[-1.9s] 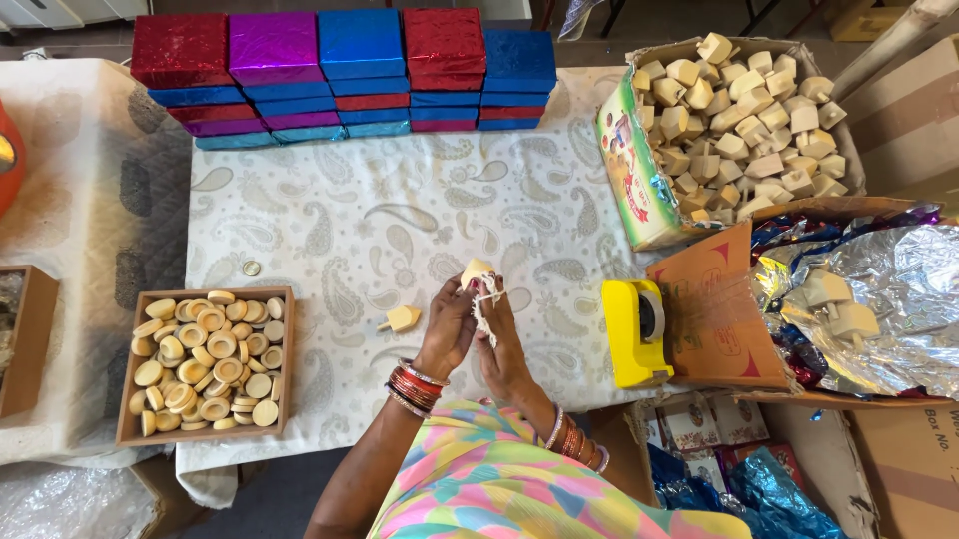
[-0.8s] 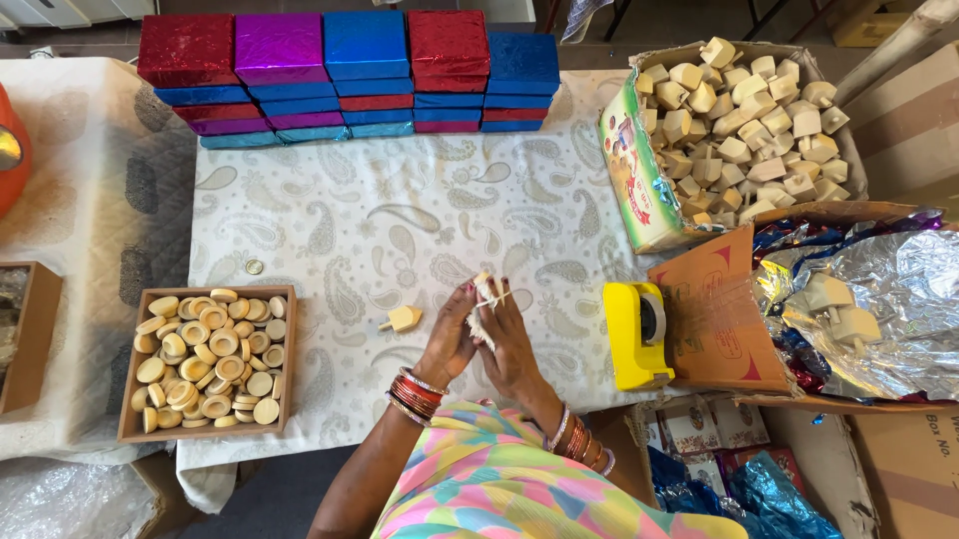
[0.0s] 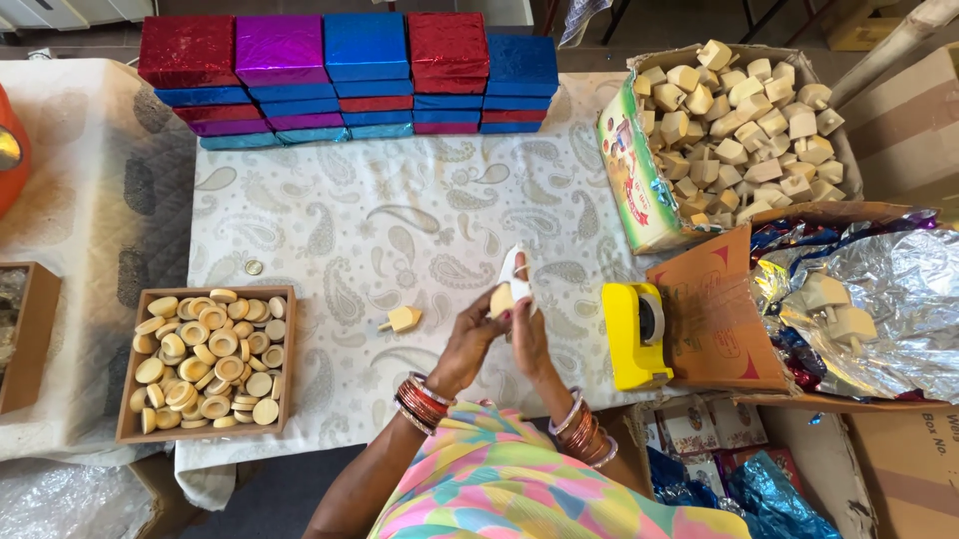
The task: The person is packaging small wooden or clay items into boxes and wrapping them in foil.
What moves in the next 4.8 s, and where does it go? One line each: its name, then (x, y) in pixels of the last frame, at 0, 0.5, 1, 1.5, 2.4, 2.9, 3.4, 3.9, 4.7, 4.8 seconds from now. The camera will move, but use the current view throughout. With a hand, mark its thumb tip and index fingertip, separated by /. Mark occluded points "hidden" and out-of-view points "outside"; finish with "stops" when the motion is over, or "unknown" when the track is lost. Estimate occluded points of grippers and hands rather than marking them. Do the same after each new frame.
wooden spinning top: (501, 299) (496, 301) (495, 296) (494, 299) (501, 298) (499, 297) (500, 301) (500, 303) (478, 278) (478, 279)
white sandpaper piece: (514, 277) (512, 279) (515, 274) (513, 279) (517, 277) (516, 275) (516, 278) (517, 283) (495, 309) (495, 306)
left hand: (512, 318)/(512, 286) (505, 317)/(504, 296) (498, 309)/(501, 290) (498, 309)/(504, 291) (494, 309)/(498, 295) (492, 306)/(495, 291) (494, 303)/(499, 291) (491, 307)/(502, 297) (483, 292)/(488, 272) (479, 291)/(485, 271)
right hand: (527, 298)/(522, 265) (516, 304)/(518, 255) (518, 291)/(517, 251) (516, 287)/(517, 251) (526, 296)/(526, 258) (523, 296)/(522, 262) (523, 297)/(517, 260) (533, 301)/(518, 267) (496, 331)/(493, 283) (492, 331)/(495, 283)

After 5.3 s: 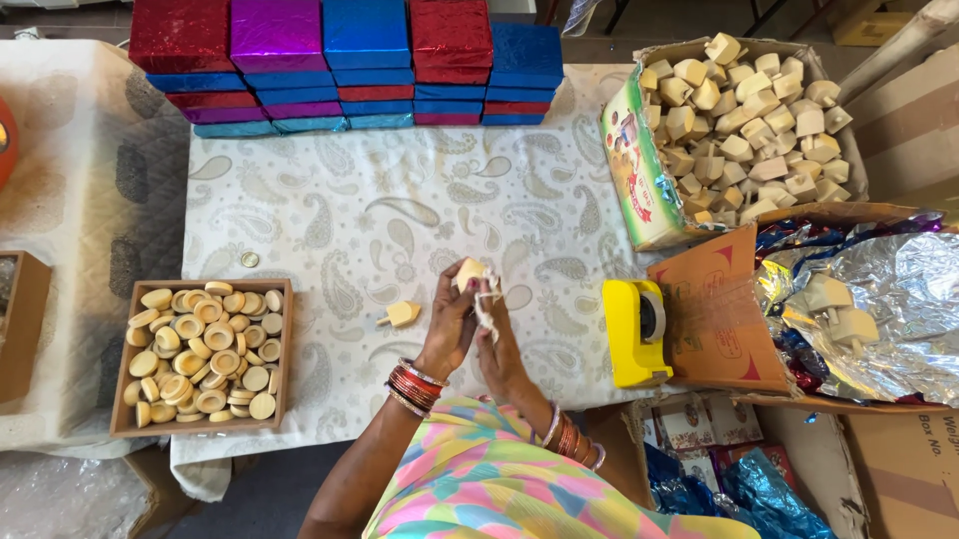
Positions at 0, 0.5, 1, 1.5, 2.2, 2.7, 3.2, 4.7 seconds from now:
wooden spinning top: (470, 274) (474, 279) (465, 276) (471, 289) (483, 301) (476, 311) (455, 313) (452, 306)
white sandpaper piece: (487, 305) (486, 311) (489, 314) (482, 302) (508, 302) (494, 300) (515, 307) (590, 310)
blue and silver foil sheet: (886, 301) (886, 301) (886, 301) (886, 301) (886, 301) (886, 301) (886, 301) (929, 316)
left hand: (472, 286)/(467, 260) (477, 283)/(483, 270) (467, 275)/(462, 274) (465, 291)/(461, 300) (489, 315)/(478, 283) (490, 323)/(475, 295) (452, 308)/(454, 311) (426, 307)/(427, 293)
right hand: (480, 331)/(484, 283) (479, 335)/(488, 286) (494, 331)/(495, 282) (506, 307)/(514, 266) (515, 303)/(511, 295) (508, 305)/(508, 299) (517, 316)/(521, 307) outside

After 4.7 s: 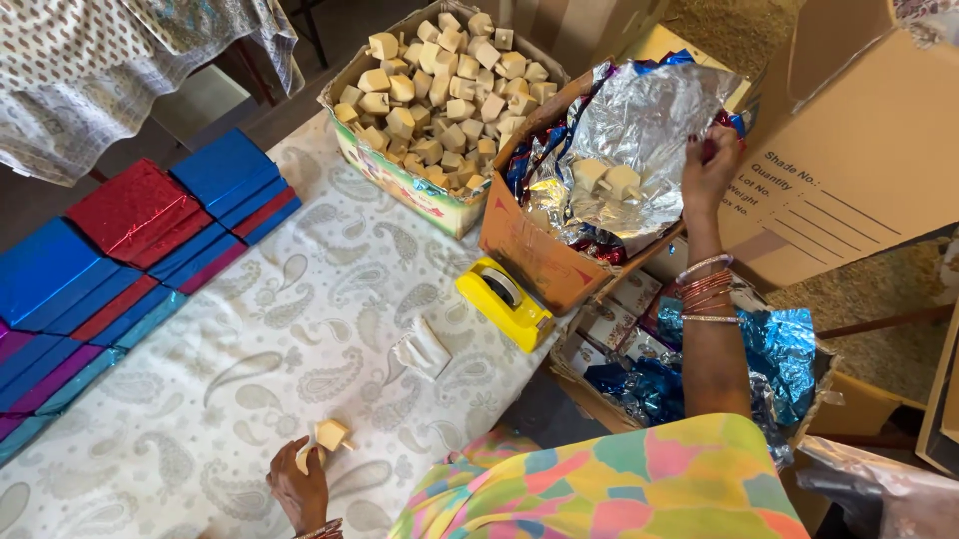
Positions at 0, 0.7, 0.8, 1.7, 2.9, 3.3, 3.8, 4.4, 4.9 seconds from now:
blue and silver foil sheet: (647, 142) (645, 107) (640, 104) (609, 104) (563, 115) (539, 100) (415, 76) (410, 140) (368, 284)
left hand: (314, 450)/(305, 438) (302, 456)/(293, 446) (302, 457)/(294, 446) (578, 232)/(517, 151) (514, 161)/(519, 160) (483, 148)/(487, 141) (360, 151)/(374, 144) (357, 212)/(359, 201) (301, 318)/(301, 307)
right hand: (694, 142)/(708, 138) (720, 53)/(738, 54) (719, 38)/(731, 53) (634, 128)/(614, 112) (564, 186)/(584, 142) (568, 197)/(565, 173) (605, 168)/(603, 137) (598, 159)/(603, 128) (530, 210)/(523, 190)

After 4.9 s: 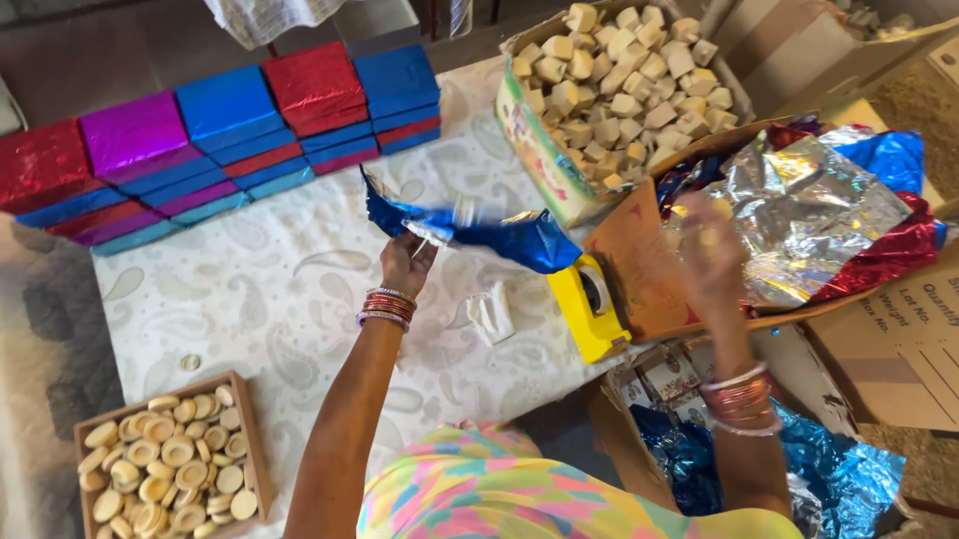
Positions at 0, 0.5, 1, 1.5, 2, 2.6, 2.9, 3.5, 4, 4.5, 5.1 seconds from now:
blue and silver foil sheet: (472, 232) (407, 268) (387, 274) (407, 272) (457, 310) (453, 329) (442, 318) (445, 322) (453, 326) (455, 310) (455, 323)
left hand: (409, 232)/(413, 223) (358, 284)/(365, 279) (333, 272)/(340, 271) (355, 244)/(359, 240) (390, 328)/(389, 324) (403, 354)/(406, 339) (398, 351)/(392, 339) (383, 337)/(384, 328) (390, 342)/(390, 331) (411, 348)/(403, 326) (400, 343)/(396, 319)
right hand: (684, 224)/(686, 203) (429, 318)/(444, 263) (413, 310)/(432, 277) (402, 304)/(398, 303) (480, 335)/(465, 336) (510, 377)/(505, 378) (545, 350)/(517, 346) (487, 337)/(509, 311) (525, 305)/(536, 308) (562, 352)/(559, 343) (447, 406)/(431, 371)

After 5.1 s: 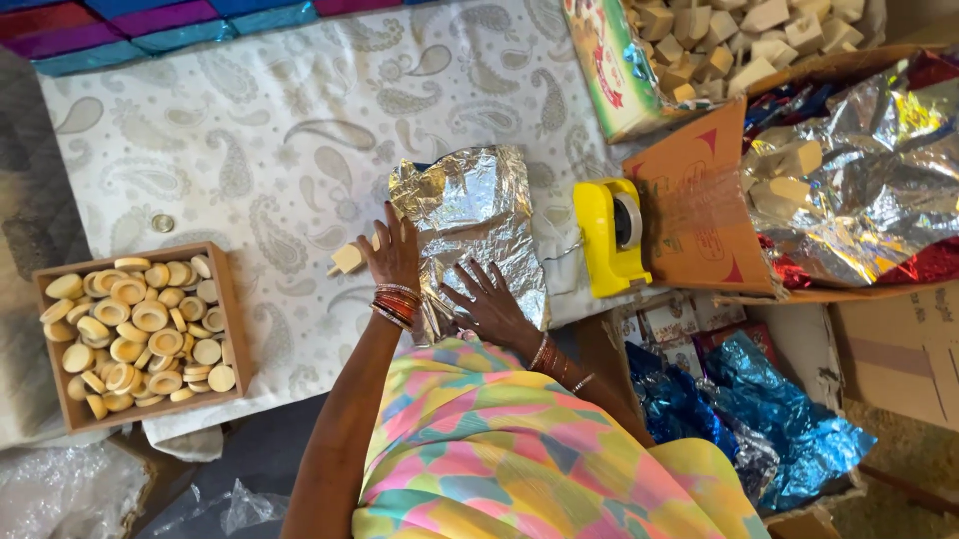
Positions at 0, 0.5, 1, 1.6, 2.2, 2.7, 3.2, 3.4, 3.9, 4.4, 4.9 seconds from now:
blue and silver foil sheet: (472, 232) (468, 228) (470, 237) (475, 239) (466, 234) (472, 237) (474, 242) (458, 247) (384, 306) (385, 362) (423, 353)
left hand: (407, 244)/(404, 216) (466, 278)/(454, 230) (453, 308)/(461, 221) (455, 304)/(461, 221) (453, 301)/(452, 219) (445, 263)/(423, 207) (435, 251)/(429, 209) (427, 234)/(398, 190) (310, 220)/(315, 207) (289, 234)/(312, 243) (310, 243)/(339, 250)
right hand: (452, 321)/(440, 283) (453, 321)/(447, 289) (575, 260)/(564, 234) (551, 492)/(557, 452) (456, 319)/(458, 279) (498, 266)/(493, 262) (428, 175)/(405, 156) (409, 181)/(392, 167) (341, 213)/(324, 167) (336, 284)/(263, 278) (373, 260)/(305, 256)

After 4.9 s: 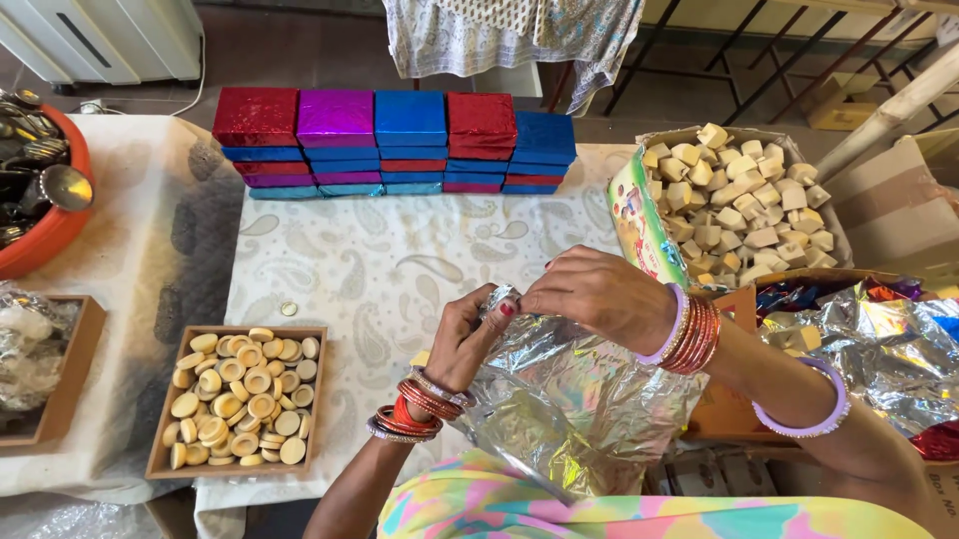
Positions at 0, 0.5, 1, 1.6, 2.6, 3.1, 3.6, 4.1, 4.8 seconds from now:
blue and silver foil sheet: (572, 389) (574, 391) (587, 394) (591, 396) (588, 365) (585, 347) (588, 366) (586, 369) (592, 378)
left hand: (507, 304)/(511, 318) (530, 330)/(529, 323) (526, 319)/(528, 307) (533, 321)/(535, 308) (532, 311)/(529, 285) (531, 291)/(526, 288) (530, 292)/(527, 287) (545, 302)/(535, 289) (538, 294)/(524, 284)
right hand: (558, 314)/(522, 303) (564, 322)/(535, 311) (565, 319)/(553, 313) (564, 325)/(554, 315) (577, 292)/(550, 286) (545, 305)/(567, 274) (552, 300)/(557, 266) (579, 278)/(574, 266) (580, 283)/(572, 265)

